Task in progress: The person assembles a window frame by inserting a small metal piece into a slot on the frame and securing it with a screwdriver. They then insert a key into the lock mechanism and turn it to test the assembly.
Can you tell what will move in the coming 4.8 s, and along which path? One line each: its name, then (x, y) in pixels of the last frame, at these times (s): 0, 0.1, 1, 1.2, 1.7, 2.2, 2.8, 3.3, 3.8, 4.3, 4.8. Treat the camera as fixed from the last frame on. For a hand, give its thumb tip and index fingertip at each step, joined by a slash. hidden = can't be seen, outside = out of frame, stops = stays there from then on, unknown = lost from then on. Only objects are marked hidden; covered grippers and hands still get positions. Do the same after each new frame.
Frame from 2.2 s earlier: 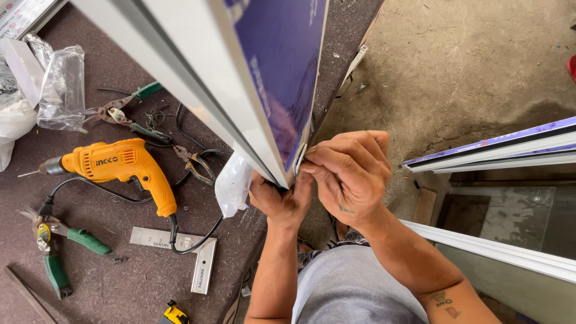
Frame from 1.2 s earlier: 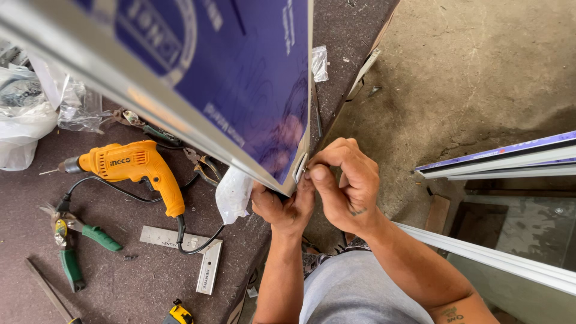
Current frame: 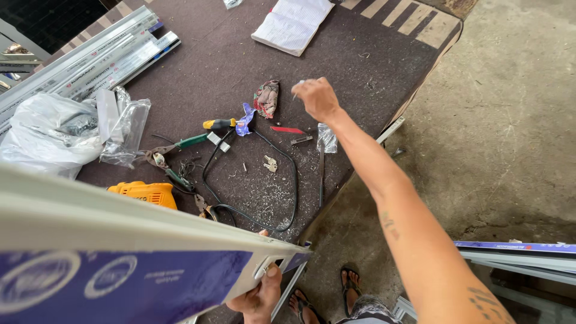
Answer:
white aluminum window frame profile with purple film: (135, 252) (134, 256) (186, 196) (200, 194) (219, 203) (213, 203) (234, 198) (224, 188) (215, 181) (207, 180) (204, 179)
blue and white screwdriver: (298, 91) (306, 94) (396, 223) (416, 291) outside outside outside outside outside outside outside
white window lock latch: (265, 267) (264, 271) (267, 275) (270, 277) (272, 285) (272, 287) (277, 285) (278, 282) stops
left hand: (273, 264)/(255, 248) (272, 266)/(251, 249) (272, 279)/(232, 261) (276, 281)/(227, 265) (277, 287)/(227, 268) (275, 293)/(240, 267) (280, 289)/(248, 266) (280, 288)/(240, 270) (285, 293)/(251, 270) (282, 291)/(240, 270) (282, 289)/(256, 260)
right hand: (299, 91)/(293, 91) (305, 88)/(304, 88) (401, 240)/(395, 237) outside/(429, 303) outside outside outside outside outside outside outside

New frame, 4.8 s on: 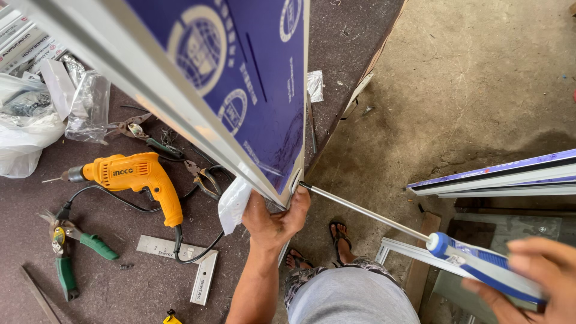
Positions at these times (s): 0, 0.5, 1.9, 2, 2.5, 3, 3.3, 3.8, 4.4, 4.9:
white aluminum window frame profile with purple film: (220, 95) (215, 90) (190, 106) (187, 107) (173, 105) (166, 109) (163, 118) (160, 168) (182, 183) (155, 201)
blue and white screwdriver: (434, 242) (436, 243) (429, 246) (426, 247) (422, 248) (418, 247) (417, 242) (403, 207) (397, 176) (387, 194)
white window lock latch: (296, 181) (295, 179) (290, 186) (289, 187) (286, 185) (284, 184) (282, 183) (275, 188) (267, 193) (267, 193)
left hand: (297, 189)/(274, 167) (293, 189)/(269, 165) (294, 190)/(276, 177) (293, 191)/(276, 176) (288, 189)/(271, 175) (289, 188)/(265, 173) (287, 186)/(269, 175) (281, 192)/(256, 180) (286, 204)/(250, 176) (221, 118)/(212, 120)
right hand: (485, 278)/(509, 247) (480, 288)/(501, 244) (496, 291)/(496, 246) (499, 277)/(475, 248) (490, 277)/(478, 241) (472, 290)/(466, 241) (482, 271)/(457, 230) (440, 231)/(419, 214) (405, 206)/(388, 188) (394, 217)/(390, 200)

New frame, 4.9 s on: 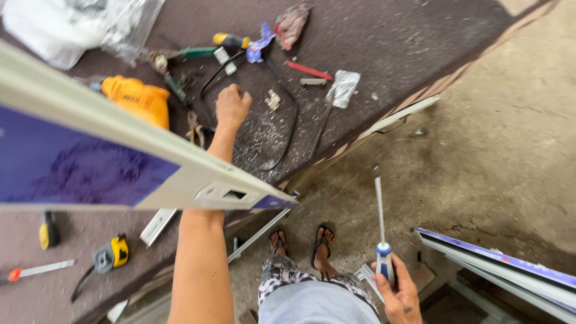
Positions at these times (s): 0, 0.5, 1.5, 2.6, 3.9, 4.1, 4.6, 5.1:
white aluminum window frame profile with purple film: (108, 153) (108, 153) (108, 153) (108, 153) (214, 176) (217, 176) (213, 179) (219, 172)
blue and white screwdriver: (383, 246) (337, 301) outside (309, 311) (311, 300) (313, 297) (304, 299) (313, 298)
small metal screw: hidden hidden (252, 271) (242, 232) (239, 237) (242, 233) (239, 232) (245, 229)
left hand: (249, 94)/(241, 92) (233, 119)/(230, 111) (252, 250)/(257, 247) (249, 220)/(260, 214) (250, 223)/(238, 207) (252, 222)/(238, 207) stops
right hand: (378, 274)/(384, 254) outside/(346, 304) outside outside/(323, 318) outside/(324, 306) outside/(325, 306) outside/(313, 307) outside/(329, 311)

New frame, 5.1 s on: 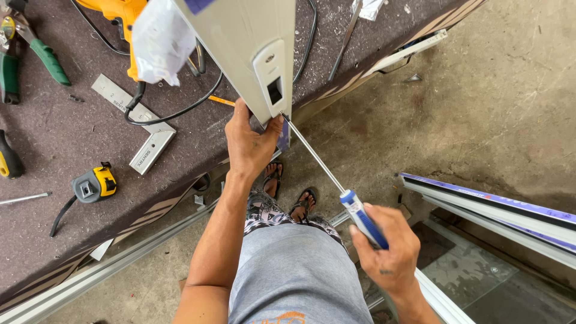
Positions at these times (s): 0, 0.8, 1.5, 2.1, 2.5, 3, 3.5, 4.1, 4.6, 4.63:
white aluminum window frame profile with purple film: (252, 45) (250, 33) (170, 36) (146, 59) (142, 45) (131, 36) (140, 5) outside outside outside
small metal screw: (284, 115) (287, 121) (283, 124) (277, 131) (279, 127) (278, 121) (275, 119) (276, 115) stops
left hand: (280, 114)/(262, 97) (281, 118)/(262, 97) (279, 120)/(269, 108) (278, 121)/(275, 111) (277, 120)/(274, 108) (277, 121)/(269, 111) (276, 120)/(262, 108) (276, 117)/(246, 94) (277, 119)/(252, 98) (276, 119)/(252, 98)
right hand: (353, 226)/(366, 205) (370, 223)/(356, 207) (378, 244)/(398, 227) (385, 230)/(385, 214) (383, 224)/(371, 203) (371, 233)/(394, 222) (370, 223)/(372, 202) (358, 238)/(380, 206) (364, 235)/(383, 214) (363, 231)/(374, 209)

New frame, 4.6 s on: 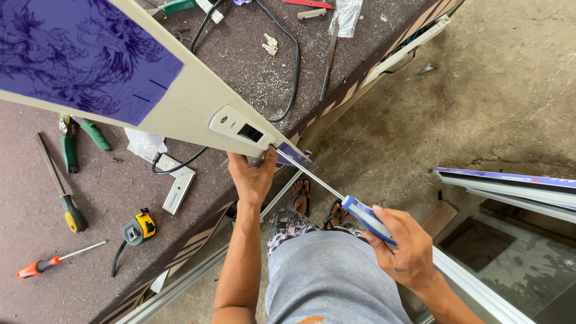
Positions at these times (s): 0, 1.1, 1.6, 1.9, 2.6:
white aluminum window frame profile with purple film: (140, 76) (153, 75) (172, 60) (152, 59) (134, 133)
white window lock latch: (240, 128) (235, 123) (245, 116) (248, 124) (244, 152)
left hand: (272, 147)/(247, 134) (265, 145)/(265, 137) (274, 140)/(265, 131) (269, 141)/(261, 130) (269, 152)/(271, 144)
right hand: (369, 235)/(376, 212) (358, 223)/(349, 206) (364, 222)/(349, 201) (353, 227)/(358, 197) (355, 233)/(354, 196)

